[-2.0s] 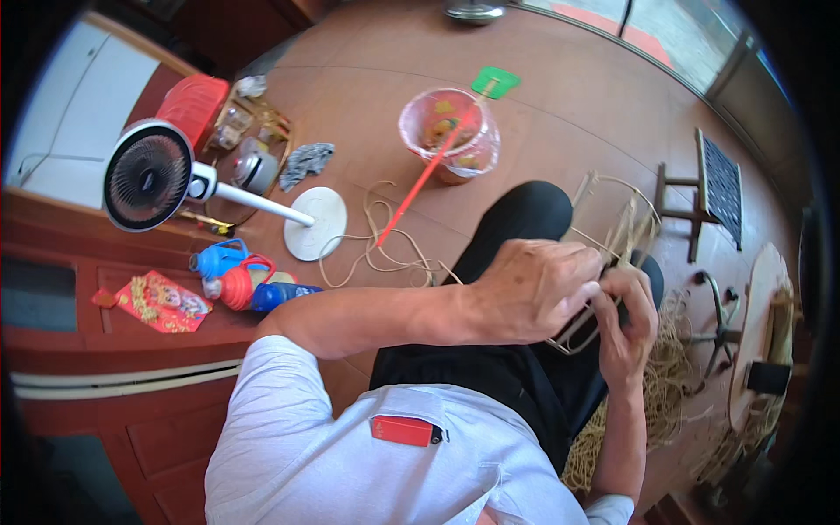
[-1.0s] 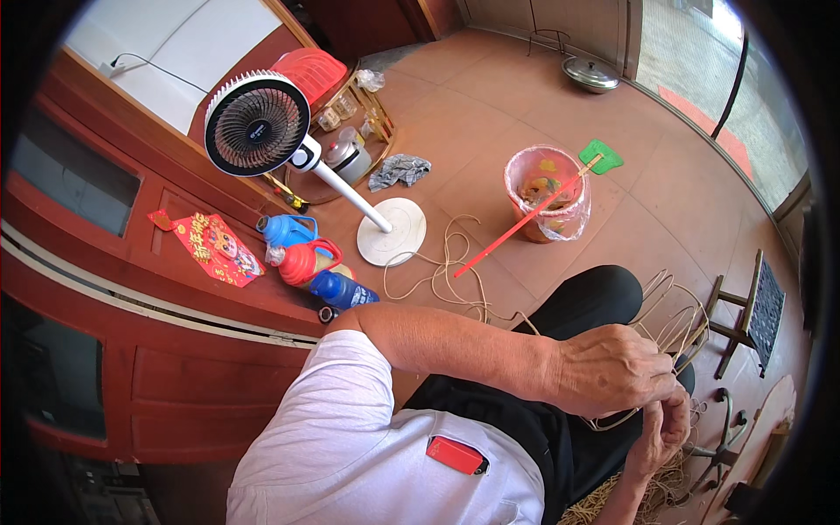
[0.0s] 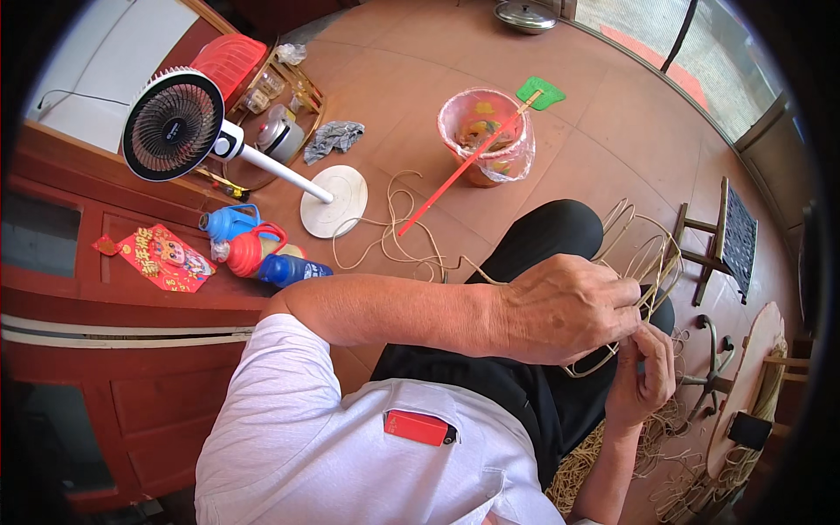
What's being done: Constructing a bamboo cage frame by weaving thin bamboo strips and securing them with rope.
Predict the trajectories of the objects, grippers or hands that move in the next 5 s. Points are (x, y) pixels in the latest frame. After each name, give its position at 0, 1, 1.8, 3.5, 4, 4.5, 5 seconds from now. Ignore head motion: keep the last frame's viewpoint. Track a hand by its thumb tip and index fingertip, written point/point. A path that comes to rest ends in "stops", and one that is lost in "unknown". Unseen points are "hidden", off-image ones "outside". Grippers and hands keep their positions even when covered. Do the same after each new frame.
long tan rope strand: (409, 247) (468, 237) (482, 243) stops
left hand: (610, 333)/(611, 320) (592, 299)/(607, 294) (600, 304)/(582, 306) (620, 304)/(611, 312) (617, 308)/(606, 307) (612, 307)/(605, 316) (600, 308)/(588, 319)
right hand: (624, 334)/(633, 329) (605, 322)/(607, 321) (603, 318)/(607, 316) (621, 323)/(620, 318) (619, 320)/(619, 314) (608, 319)/(620, 313) (603, 319)/(608, 316)

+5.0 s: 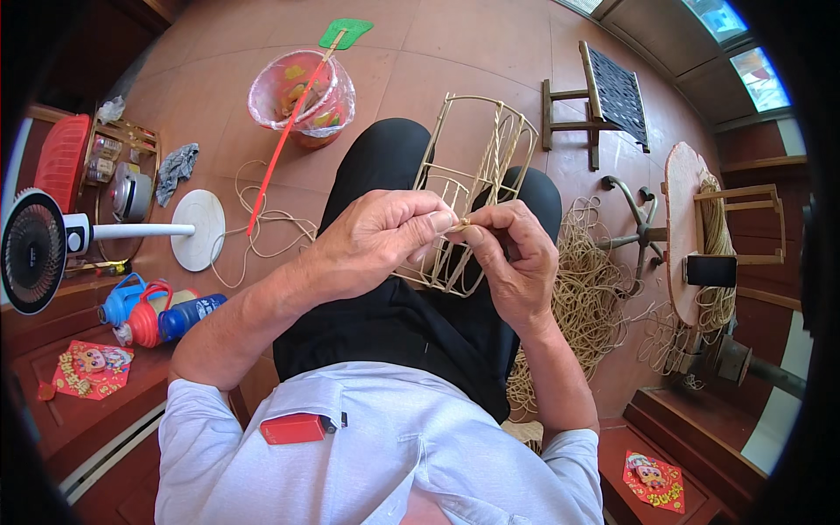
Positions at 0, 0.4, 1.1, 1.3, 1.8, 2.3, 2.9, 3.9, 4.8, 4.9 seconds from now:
cylindrical cage frame: (475, 177) (475, 177) (475, 177) (475, 177) (475, 177) (475, 177) (474, 177) (492, 174) (485, 188) (462, 169)
long tan rope strand: (289, 220) (278, 215) (281, 214) (284, 214) (286, 216) (303, 226) (305, 226) (315, 225) (304, 228) (294, 248)
left hand: (448, 221)/(445, 237) (434, 230)/(429, 227) (410, 229)/(423, 226) (422, 227)/(427, 220) (439, 241)/(418, 276) (433, 286)/(404, 297) (451, 223)/(431, 227) (432, 261)/(441, 254) (437, 289)/(442, 273) (428, 277)/(432, 263)
right hand: (462, 230)/(467, 224) (452, 232)/(456, 226) (445, 234)/(448, 230) (450, 234)/(451, 231) (439, 253)/(444, 241) (488, 265)/(495, 254) (487, 228)/(481, 249) (529, 179)/(510, 201) (512, 244)/(505, 244) (506, 224)/(497, 224)

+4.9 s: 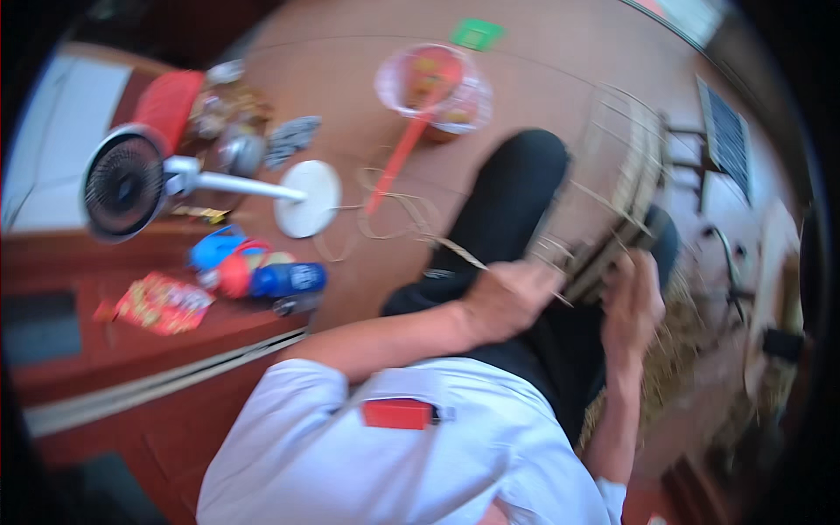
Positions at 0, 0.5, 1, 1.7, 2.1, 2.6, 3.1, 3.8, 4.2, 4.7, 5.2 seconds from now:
cylindrical cage frame: (606, 197) (613, 201) (603, 202) (614, 209) (611, 204) (608, 209) (609, 214) (605, 216) (607, 218) (609, 219) (612, 224)
long tan rope strand: (427, 236) (468, 194) (472, 215) (459, 220) (451, 223) (467, 184) (477, 202) (444, 233) (428, 230) (435, 223) (439, 268)
left hand: (548, 295)/(555, 282) (611, 205)/(606, 199) (582, 255)/(590, 249) (539, 278)/(561, 268) (541, 279)/(562, 266) (601, 206)/(604, 196) (553, 262)/(576, 248) (525, 283)/(555, 276) (525, 264)/(548, 261) (523, 265)/(533, 252) (528, 331)/(535, 315)
right hand: (630, 260)/(621, 258) (671, 157)/(657, 170) (663, 153)/(652, 165) (621, 282)/(621, 282) (613, 272)/(616, 277) (666, 173)/(655, 193) (628, 299)/(617, 297) (573, 276)/(555, 267) (575, 277)/(557, 280) (549, 301)/(536, 304) (557, 313)/(541, 316)

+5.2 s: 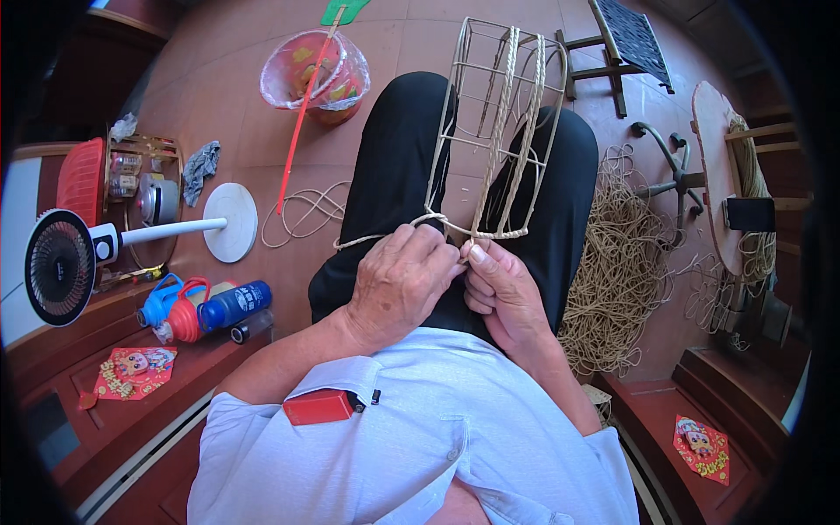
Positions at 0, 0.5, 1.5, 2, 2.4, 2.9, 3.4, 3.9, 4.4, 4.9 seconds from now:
cylindrical cage frame: (499, 134) (497, 113) (487, 121) (501, 118) (502, 107) (498, 93) (517, 94) (546, 105) (522, 95) (506, 92)
long tan rope strand: (339, 243) (334, 224) (364, 254) (401, 196) (399, 183) (384, 190) (437, 164) (455, 198) (470, 229) (465, 211)
red and green fly swatter: (306, 98) (306, 98) (306, 98) (314, 93) (312, 80) (297, 80) hidden (697, 26) outside (303, 16)
left hand: (454, 273)/(453, 255) (483, 226)/(471, 223) (303, 293)/(299, 290) (298, 191)/(281, 180) (288, 178)/(290, 182) (279, 163)/(280, 167) outside (655, 30)/(648, 36) outside/(338, 6) (333, 63)/(338, 65)
right hand: (476, 245)/(462, 254) (486, 220)/(484, 203) (501, 162)/(501, 151) (482, 175)/(485, 168) (469, 174)/(471, 155) (454, 178)/(454, 162) (448, 187)/(452, 171) (455, 199)/(459, 178) (449, 186)/(452, 170) (443, 177)/(451, 171)

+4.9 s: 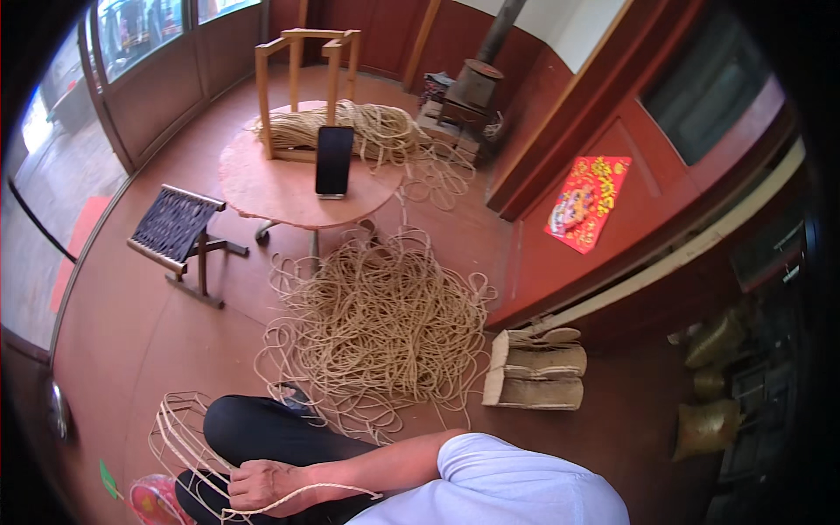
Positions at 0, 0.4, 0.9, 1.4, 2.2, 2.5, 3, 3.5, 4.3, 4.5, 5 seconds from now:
long tan rope strand: (282, 499) (290, 486) (304, 473) (284, 483) (257, 498) (257, 496) outside outside (219, 521) outside outside
red and green fly swatter: (121, 496) (116, 490) (120, 499) (124, 509) (144, 510) outside stops
left hand: (163, 503)/(164, 497) (181, 508)/(179, 500) (226, 508)/(216, 496) outside/(272, 519) outside outside/(231, 522) outside outside (270, 501)/(251, 482) (273, 503)/(282, 507) outside

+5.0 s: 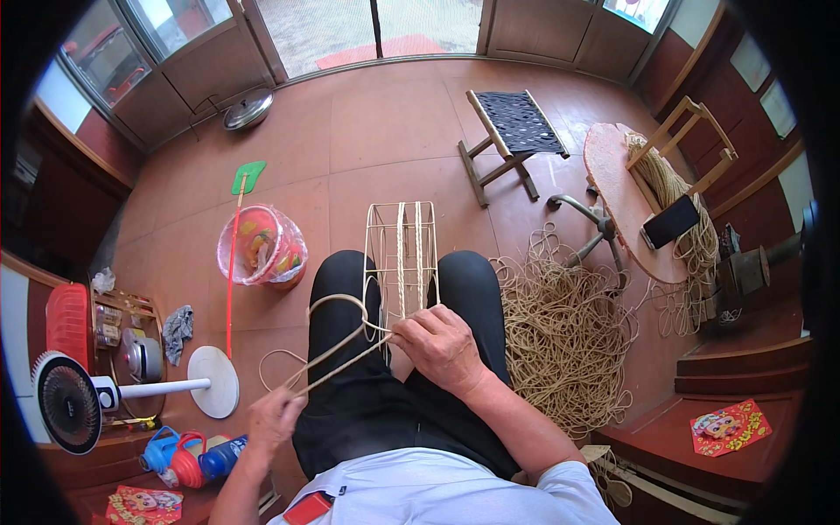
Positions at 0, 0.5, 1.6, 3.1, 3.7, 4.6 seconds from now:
long tan rope strand: (335, 367) (335, 357) (309, 321) (321, 367) (339, 332) (329, 342)
left hand: (299, 403)/(291, 408) (272, 445)/(275, 442) (239, 454)/(232, 448) (274, 400)/(267, 402) (296, 356)/(294, 342) (295, 366)/(288, 371)

